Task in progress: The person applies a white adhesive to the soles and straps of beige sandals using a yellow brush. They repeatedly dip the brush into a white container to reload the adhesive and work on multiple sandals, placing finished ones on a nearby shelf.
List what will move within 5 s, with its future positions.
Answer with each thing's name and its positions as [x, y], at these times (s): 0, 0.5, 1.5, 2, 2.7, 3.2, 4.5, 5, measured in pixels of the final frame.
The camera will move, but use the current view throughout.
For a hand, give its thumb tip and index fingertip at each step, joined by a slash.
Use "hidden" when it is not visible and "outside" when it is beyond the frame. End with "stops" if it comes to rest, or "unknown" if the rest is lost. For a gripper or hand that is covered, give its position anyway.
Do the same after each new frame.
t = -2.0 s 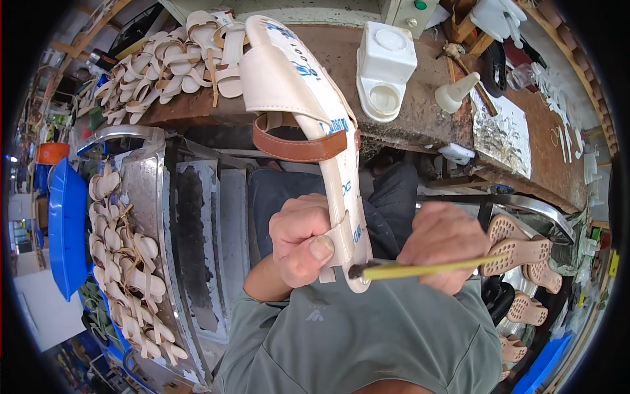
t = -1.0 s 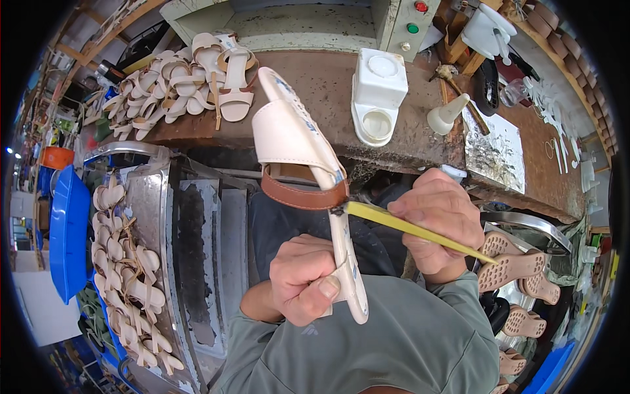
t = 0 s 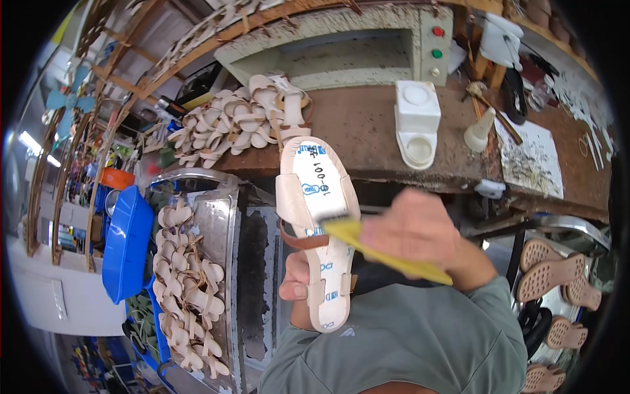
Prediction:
yellow brush: [379, 248] [377, 217] [301, 20] [329, 19] [388, 27] [402, 113] [303, 218] [361, 174]
beige sandal with brown strap: [317, 231] [279, 169] hidden [75, 27] hidden hidden [66, 70] hidden
beige sandal with brown strap: hidden hidden hidden hidden hidden hidden [336, 278] [371, 246]
left hand: [299, 285]/[323, 290] [293, 191]/[319, 170] [99, 69]/[105, 62] [126, 23]/[130, 22] [293, 140]/[299, 142] [225, 231]/[220, 230] [313, 228]/[328, 226] [365, 223]/[387, 227]
right hand: [379, 256]/[368, 236] [358, 202]/[354, 211] [282, 22]/[288, 31] [306, 15]/[325, 18] [377, 27]/[380, 31] [406, 110]/[395, 106] [299, 226]/[287, 207] [357, 180]/[353, 163]

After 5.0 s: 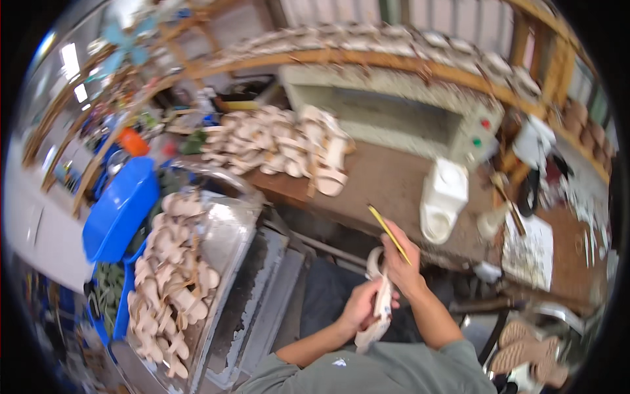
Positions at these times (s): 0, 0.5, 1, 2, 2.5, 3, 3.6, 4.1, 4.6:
yellow brush: [389, 234] [457, 232] [455, 234] [441, 278] [438, 284] [439, 304] [446, 316] [453, 296] [451, 304]
beige sandal with brown strap: [377, 300] [387, 265] [394, 257] [405, 262] [403, 272] [405, 272] [409, 275] stops
left hand: [376, 278]/[393, 287] [375, 240]/[390, 244] [381, 233]/[395, 235] [387, 242]/[412, 246] [387, 246]/[414, 251] [392, 249]/[414, 242] [395, 248]/[419, 253] [394, 251]/[416, 251] [393, 253]/[415, 251]
right hand: [384, 239]/[384, 223] [451, 231]/[451, 228] [450, 233]/[448, 231] [434, 282]/[437, 272] [428, 289]/[434, 276] [430, 309]/[437, 297] [437, 321]/[444, 309] [449, 303]/[449, 293] [445, 308]/[447, 299]

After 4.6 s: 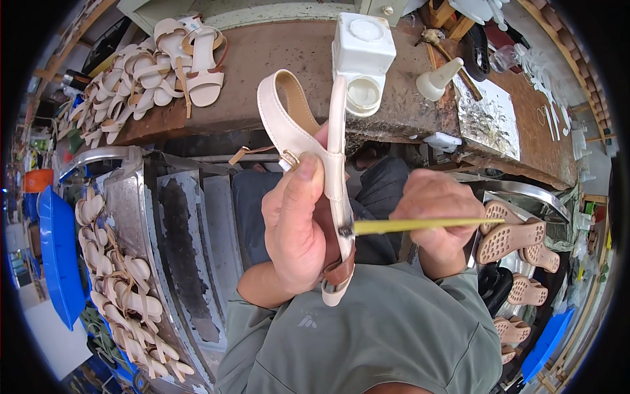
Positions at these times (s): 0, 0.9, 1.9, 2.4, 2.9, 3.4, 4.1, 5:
yellow brush: [418, 225] [436, 194] [436, 170] [413, 273] [435, 188] [411, 93] [386, 101] [397, 202]
beige sandal with brown strap: [333, 189] [279, 167] [238, 217] [226, 214] [219, 190] [241, 108] [262, 110] [304, 169]
left hand: [287, 163]/[331, 144] [226, 151]/[273, 112] [318, 232]/[312, 237] [319, 235]/[323, 217] [320, 212]/[316, 202] [269, 120]/[276, 112] [267, 125]/[272, 107] [300, 224]/[323, 221]
right hand: [409, 232]/[410, 219] [438, 205]/[431, 180] [436, 175]/[421, 148] [394, 279]/[396, 258] [434, 207]/[424, 181] [407, 92]/[402, 88] [376, 102]/[375, 99] [382, 211]/[384, 191]

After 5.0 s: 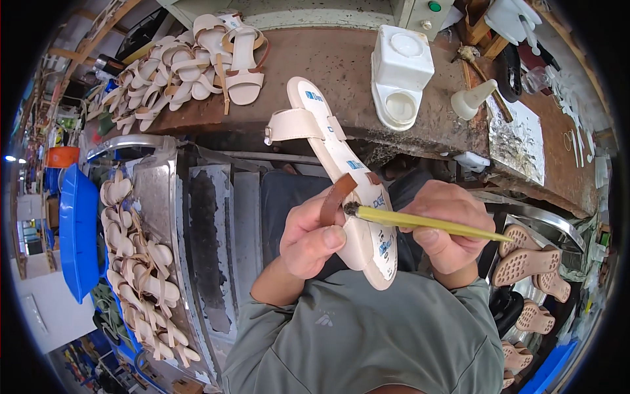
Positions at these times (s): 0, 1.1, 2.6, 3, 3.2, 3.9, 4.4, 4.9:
yellow brush: [425, 223] [444, 225] [494, 247] [460, 296] [442, 169] [401, 182] [420, 113] [426, 117]
beige sandal with brown strap: [343, 182] [344, 212] [246, 216] [253, 197] [282, 215] [301, 192] [338, 170] [347, 162]
left hand: [335, 234]/[355, 232] [336, 285]/[352, 273] [312, 255]/[307, 237] [262, 236]/[257, 172] [221, 230]/[254, 218] [292, 234]/[283, 215] [333, 193]/[338, 175] [346, 186]/[355, 167]
right hand: [410, 229]/[415, 211] [431, 229]/[429, 213] [507, 255]/[491, 243] [463, 279]/[466, 259] [444, 142]/[426, 142] [390, 150]/[388, 182] [411, 114]/[411, 109] [416, 120]/[416, 118]

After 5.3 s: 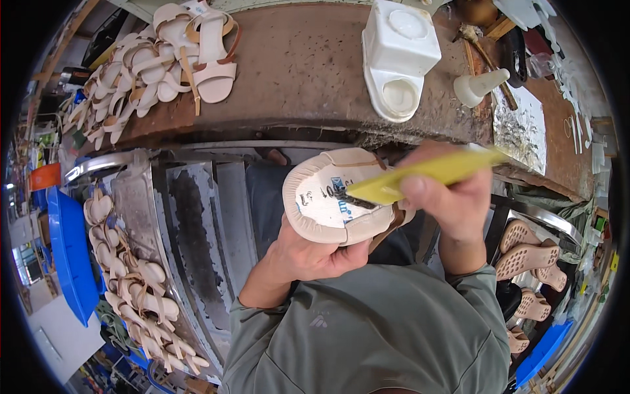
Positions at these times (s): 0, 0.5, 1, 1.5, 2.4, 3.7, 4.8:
yellow brush: [418, 175] [434, 298] [461, 328] [476, 316] [412, 389] [465, 189] [388, 204]
beige sandal with brown strap: [343, 195] [345, 248] [360, 260] [352, 274] [314, 300] [276, 257] [240, 138]
left hand: [358, 228]/[383, 209] [361, 277]/[383, 251] [359, 291]/[354, 266] [346, 295]/[346, 280] [343, 310]/[344, 306] [288, 278]/[263, 270] [315, 199]/[315, 161]
right hand: [404, 184]/[401, 173] [420, 330]/[427, 316] [453, 326]/[460, 326] [448, 347]/[450, 341] [408, 380]/[404, 391] [457, 174]/[439, 164] [367, 173]/[357, 194]

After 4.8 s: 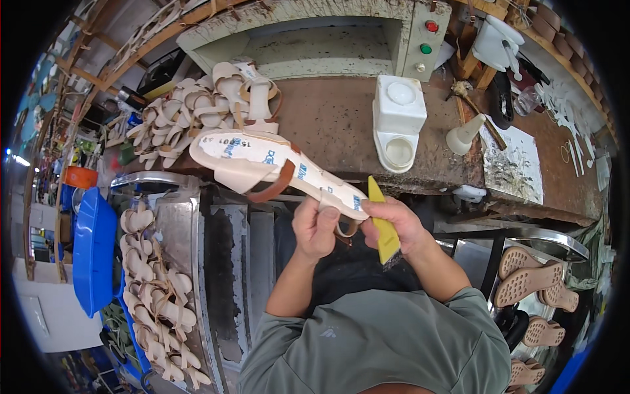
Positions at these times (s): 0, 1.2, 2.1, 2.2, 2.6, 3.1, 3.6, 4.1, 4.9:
yellow brush: [383, 225] [414, 178] [415, 252] [417, 263] [423, 292] [431, 277] [435, 264] [411, 292] [401, 271]
beige sandal with brown strap: [283, 172] [345, 177] [347, 203] [346, 205] [342, 208] [341, 231] [341, 233] [328, 225] [286, 216]
left hand: [329, 215]/[332, 193] [348, 218]/[367, 231] [358, 274]/[366, 275] [358, 279]/[366, 278] [356, 288]/[363, 284] [360, 312]/[358, 307] [361, 310]/[358, 311] [343, 296]/[350, 293] [290, 274]/[317, 266]
right hand: [367, 202]/[360, 218] [407, 184]/[406, 174] [402, 257]/[408, 244] [404, 268]/[410, 256] [408, 298]/[413, 285] [418, 285]/[422, 270] [418, 268]/[430, 257] [398, 303]/[402, 286] [387, 279]/[385, 264]

